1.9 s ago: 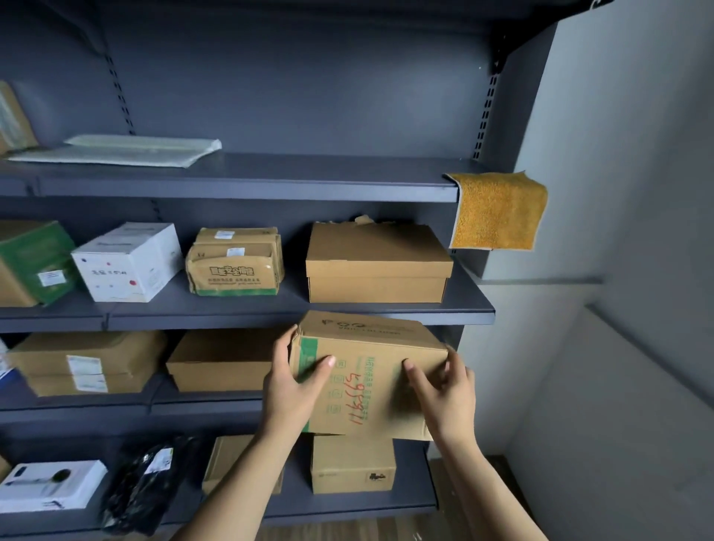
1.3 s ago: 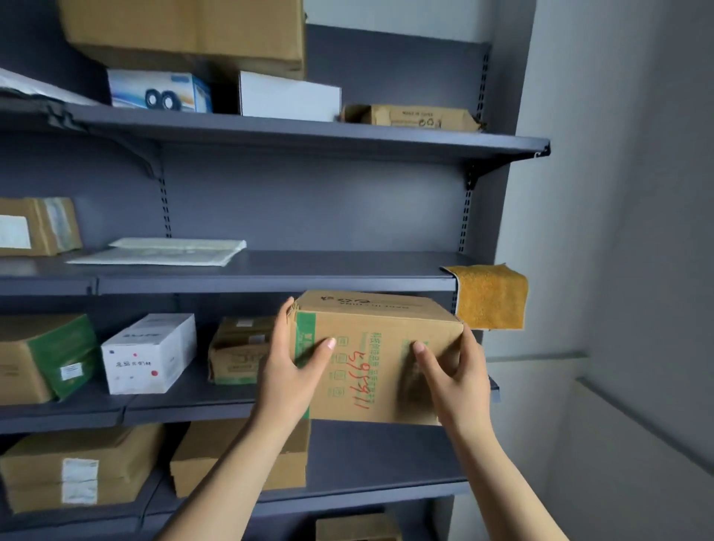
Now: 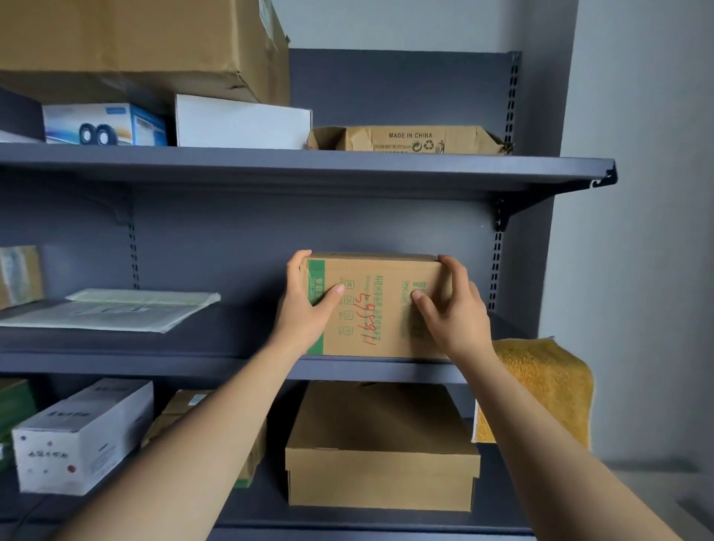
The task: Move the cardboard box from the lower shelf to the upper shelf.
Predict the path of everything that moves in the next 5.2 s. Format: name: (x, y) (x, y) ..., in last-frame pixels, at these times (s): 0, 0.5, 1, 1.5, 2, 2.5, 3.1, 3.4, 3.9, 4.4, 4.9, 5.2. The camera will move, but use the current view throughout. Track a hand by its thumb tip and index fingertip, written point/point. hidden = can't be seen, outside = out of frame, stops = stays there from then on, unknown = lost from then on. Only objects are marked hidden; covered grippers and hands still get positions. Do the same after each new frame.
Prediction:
cardboard box with green stripe and red handwriting: (375, 307) (376, 299) (376, 298) (391, 296) stops
left hand: (338, 288)/(312, 252) (341, 284)/(321, 252) (341, 286)/(320, 252) (301, 298)/(281, 267) (123, 323)/(119, 297) (22, 498)/(31, 471) outside outside outside outside outside outside
right hand: (417, 290)/(441, 256) (415, 286)/(436, 256) (415, 286)/(435, 256) (391, 288)/(420, 262) (164, 322)/(208, 290) (71, 504)/(146, 468) outside outside outside outside outside outside

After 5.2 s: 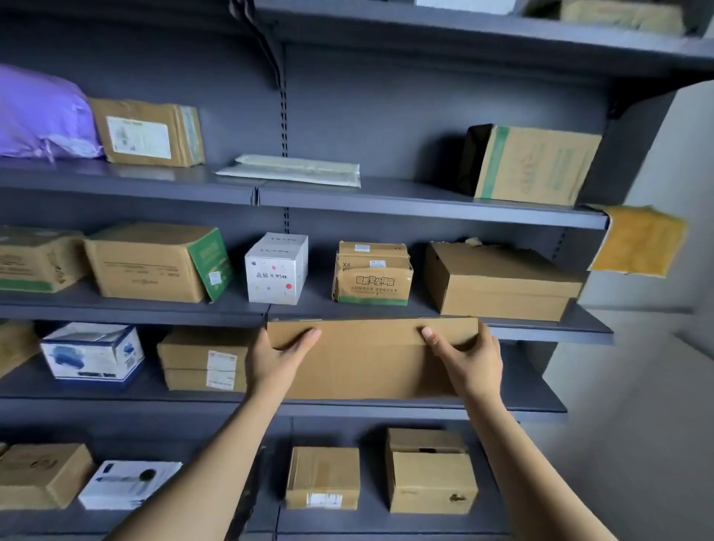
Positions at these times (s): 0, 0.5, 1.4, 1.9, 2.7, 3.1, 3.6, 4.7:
plain brown lidded shoebox: (374, 359) (404, 264) (388, 161) (381, 179) (382, 176) (396, 165) stops
left hand: (319, 326)/(279, 328) (343, 211)/(301, 216) (339, 98)/(299, 87) (343, 138)/(320, 128) (349, 151)/(308, 138) (304, 172)/(283, 161) (210, 228)/(192, 216) (186, 309)/(182, 312)
right hand: (425, 328)/(459, 324) (504, 222)/(527, 230) (473, 107)/(497, 120) (438, 147)/(460, 139) (439, 155)/(475, 147) (341, 168)/(370, 144) (232, 221)/(259, 196) (185, 303)/(200, 301)

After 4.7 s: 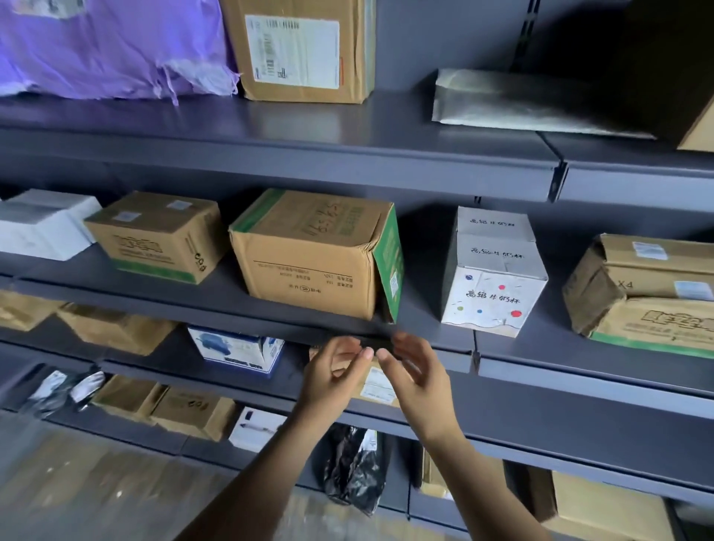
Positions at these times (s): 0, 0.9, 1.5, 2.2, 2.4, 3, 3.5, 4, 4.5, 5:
taped cardboard box with white shipping label: (366, 379) (366, 379) (370, 379) (361, 423) (341, 439) (275, 337) (350, 30) (442, 38) (442, 66) (453, 62)
left hand: (372, 352)/(363, 350) (345, 368)/(312, 342) (350, 383)/(320, 346) (319, 457)/(298, 407) (273, 497)/(248, 436) outside unknown
right hand: (378, 353)/(389, 339) (398, 384)/(437, 368) (391, 392)/(423, 359) (377, 471)/(401, 433) (343, 520)/(377, 477) unknown

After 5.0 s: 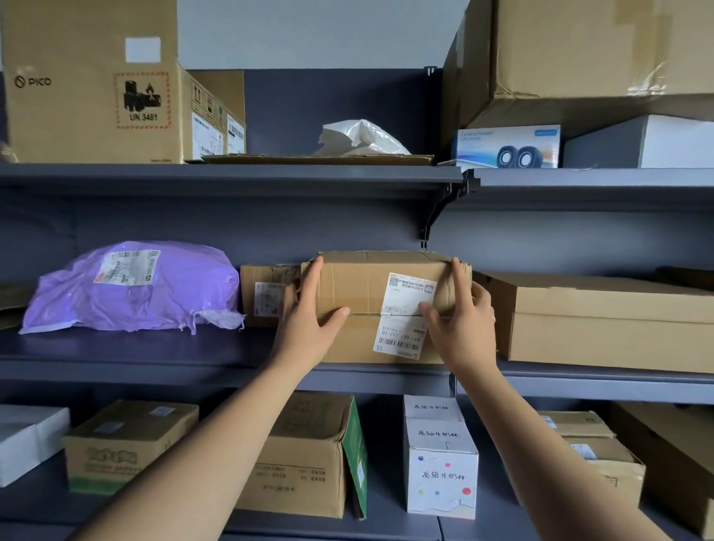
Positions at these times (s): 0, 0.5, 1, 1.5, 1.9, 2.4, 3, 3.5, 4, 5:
taped cardboard box with white shipping label: (383, 308) (402, 302) stops
blue and white hand shredder box: outside outside outside outside outside outside outside outside outside (196, 316)
left hand: (344, 308)/(317, 255) (301, 330)/(287, 290) (79, 374)/(80, 330) outside outside outside outside outside outside (142, 309)/(131, 265)
right hand: (423, 303)/(457, 259) (387, 322)/(427, 285) (66, 392)/(145, 332) outside/(72, 491) outside outside outside outside outside (200, 296)/(224, 263)

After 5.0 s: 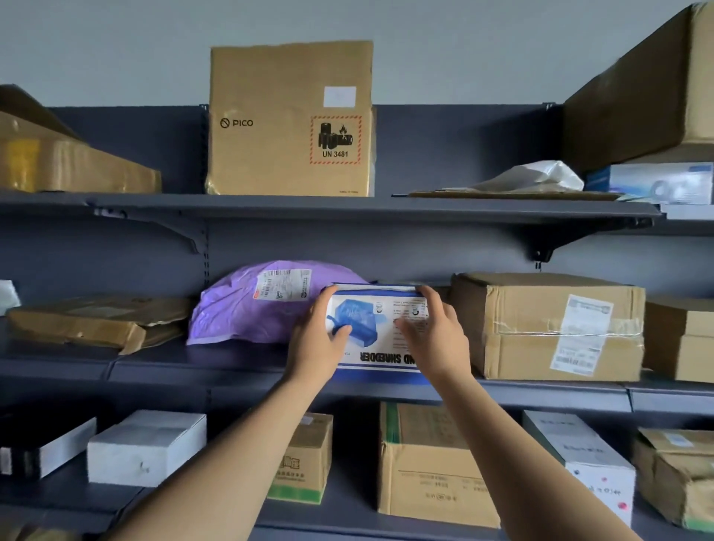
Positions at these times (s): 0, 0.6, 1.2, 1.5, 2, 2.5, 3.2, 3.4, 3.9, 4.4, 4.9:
left hand: (344, 326)/(335, 286) (347, 325)/(336, 282) (330, 354)/(317, 322) (214, 387)/(208, 354) (7, 476)/(23, 443) outside outside outside outside outside outside
right hand: (404, 316)/(420, 285) (405, 319)/(421, 278) (365, 348)/(391, 313) (234, 375)/(268, 342) (31, 458)/(95, 413) outside outside outside outside outside outside/(63, 510)

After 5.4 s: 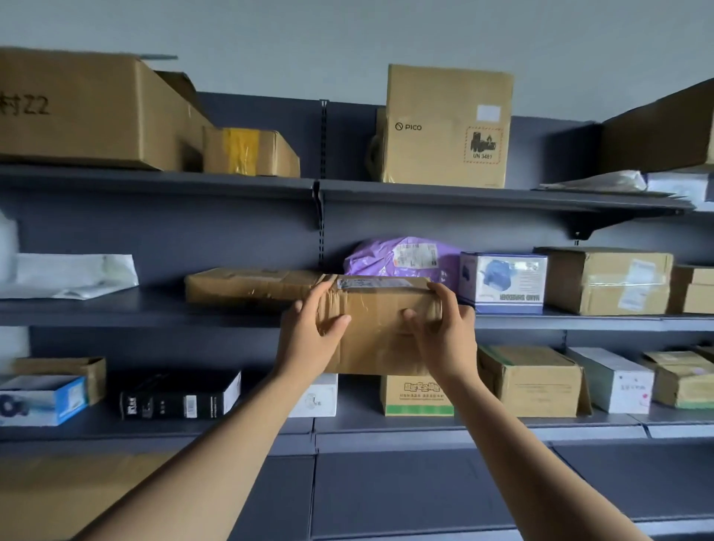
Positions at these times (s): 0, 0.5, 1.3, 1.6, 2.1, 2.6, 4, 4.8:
small worn taped cardboard box with label on top: (377, 326) (398, 286) (396, 285) (397, 285) (395, 286) (395, 286) hidden hidden
left hand: (345, 319)/(331, 282) (371, 274)/(362, 246) (373, 277)/(366, 254) (371, 279)/(357, 252) (333, 285)/(328, 272) (125, 349)/(127, 337) outside (74, 484)/(79, 450)
right hand: (409, 307)/(430, 279) (425, 270)/(444, 247) (418, 274)/(433, 255) (418, 280)/(436, 252) (380, 281)/(391, 271) (146, 341)/(169, 324) (11, 509)/(49, 495) (83, 483)/(116, 447)

